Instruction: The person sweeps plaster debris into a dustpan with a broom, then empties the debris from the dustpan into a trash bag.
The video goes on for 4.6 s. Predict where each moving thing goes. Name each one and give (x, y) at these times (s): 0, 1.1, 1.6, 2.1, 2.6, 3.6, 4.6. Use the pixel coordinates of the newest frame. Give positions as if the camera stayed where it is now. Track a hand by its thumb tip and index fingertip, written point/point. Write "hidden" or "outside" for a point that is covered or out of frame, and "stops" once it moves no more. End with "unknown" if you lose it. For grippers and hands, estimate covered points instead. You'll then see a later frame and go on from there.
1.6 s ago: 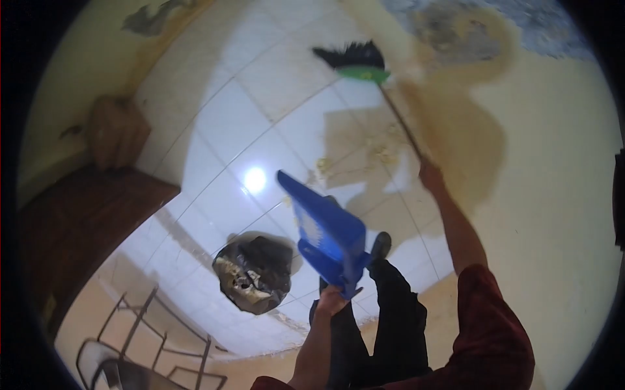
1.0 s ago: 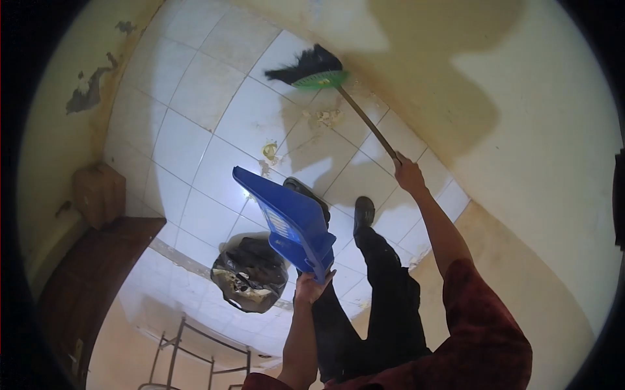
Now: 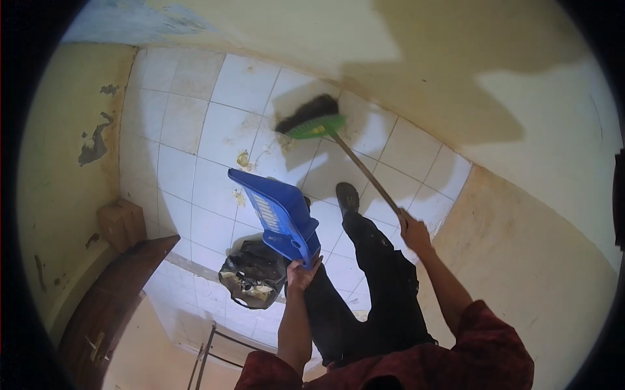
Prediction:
green broom with black bristles and wooden handle: (335, 136) (387, 170) (341, 205) (379, 215) (299, 186) (274, 263) (199, 284)
blue plastic dustpan: (281, 217) (285, 263) (281, 271) (277, 277) (280, 284) (283, 332) (261, 299)
left hand: (300, 263)/(308, 248) (297, 305)/(300, 292) unknown
right hand: (399, 214)/(400, 205) (393, 247)/(395, 241) (352, 273)/(347, 279) (407, 278)/(410, 270) (369, 249)/(371, 239) (320, 245)/(311, 240) (210, 266)/(210, 262)

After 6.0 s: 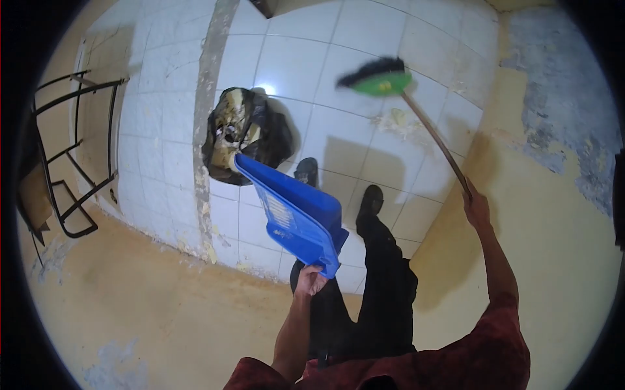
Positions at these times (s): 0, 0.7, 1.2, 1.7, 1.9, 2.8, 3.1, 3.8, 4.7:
green broom with black bristles and wooden handle: (404, 96) (438, 144) (492, 105) (440, 150) (419, 116) (466, 201) (432, 203) (398, 236) (356, 239)
blue plastic dustpan: (299, 216) (343, 221) (336, 208) (324, 192) (316, 196) (357, 219) (358, 213) (362, 208) (349, 208)
pile of plaster debris: (400, 123) (400, 123) (400, 123) (400, 123) (400, 123) (400, 123) (400, 123) (369, 204) (357, 222)
left hand: (320, 267)/(326, 252) (351, 274)/(354, 260) (334, 264)/(337, 254) (313, 253)/(321, 240) (304, 257)/(313, 244) (329, 229)/(331, 227) (333, 212)/(333, 209) (335, 208)/(336, 207) (323, 212)/(321, 207)
right hand: (463, 188)/(466, 171) (469, 233)/(473, 220) (484, 148)/(485, 146) (429, 252)/(438, 242) (435, 218)/(441, 204) (452, 251)/(459, 242) (431, 252)/(437, 244) (405, 314)/(411, 301) (377, 306)/(381, 294)

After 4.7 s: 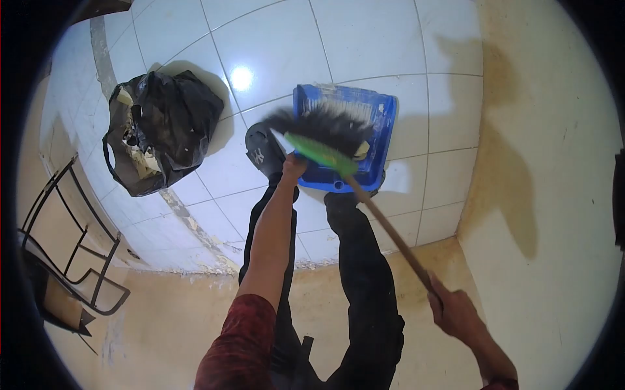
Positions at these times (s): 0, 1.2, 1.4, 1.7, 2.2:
green broom with black bristles and wooden handle: (352, 180) (353, 131) (376, 64) (352, 117) (314, 225)
blue plastic dustpan: (344, 136) (329, 171) (320, 178) (317, 176) (318, 167)
pile of plaster debris: (356, 150) (328, 183) (320, 188) (318, 185) (310, 179)
left hand: (307, 158)/(304, 154) (298, 198)/(296, 195) (290, 205)/(289, 201) (283, 199)/(280, 194) (282, 188)/(278, 186)
right hand: (435, 299)/(437, 271) (433, 280)/(439, 252) (454, 248)/(463, 216) (402, 244)/(412, 219) (376, 345)/(382, 322)

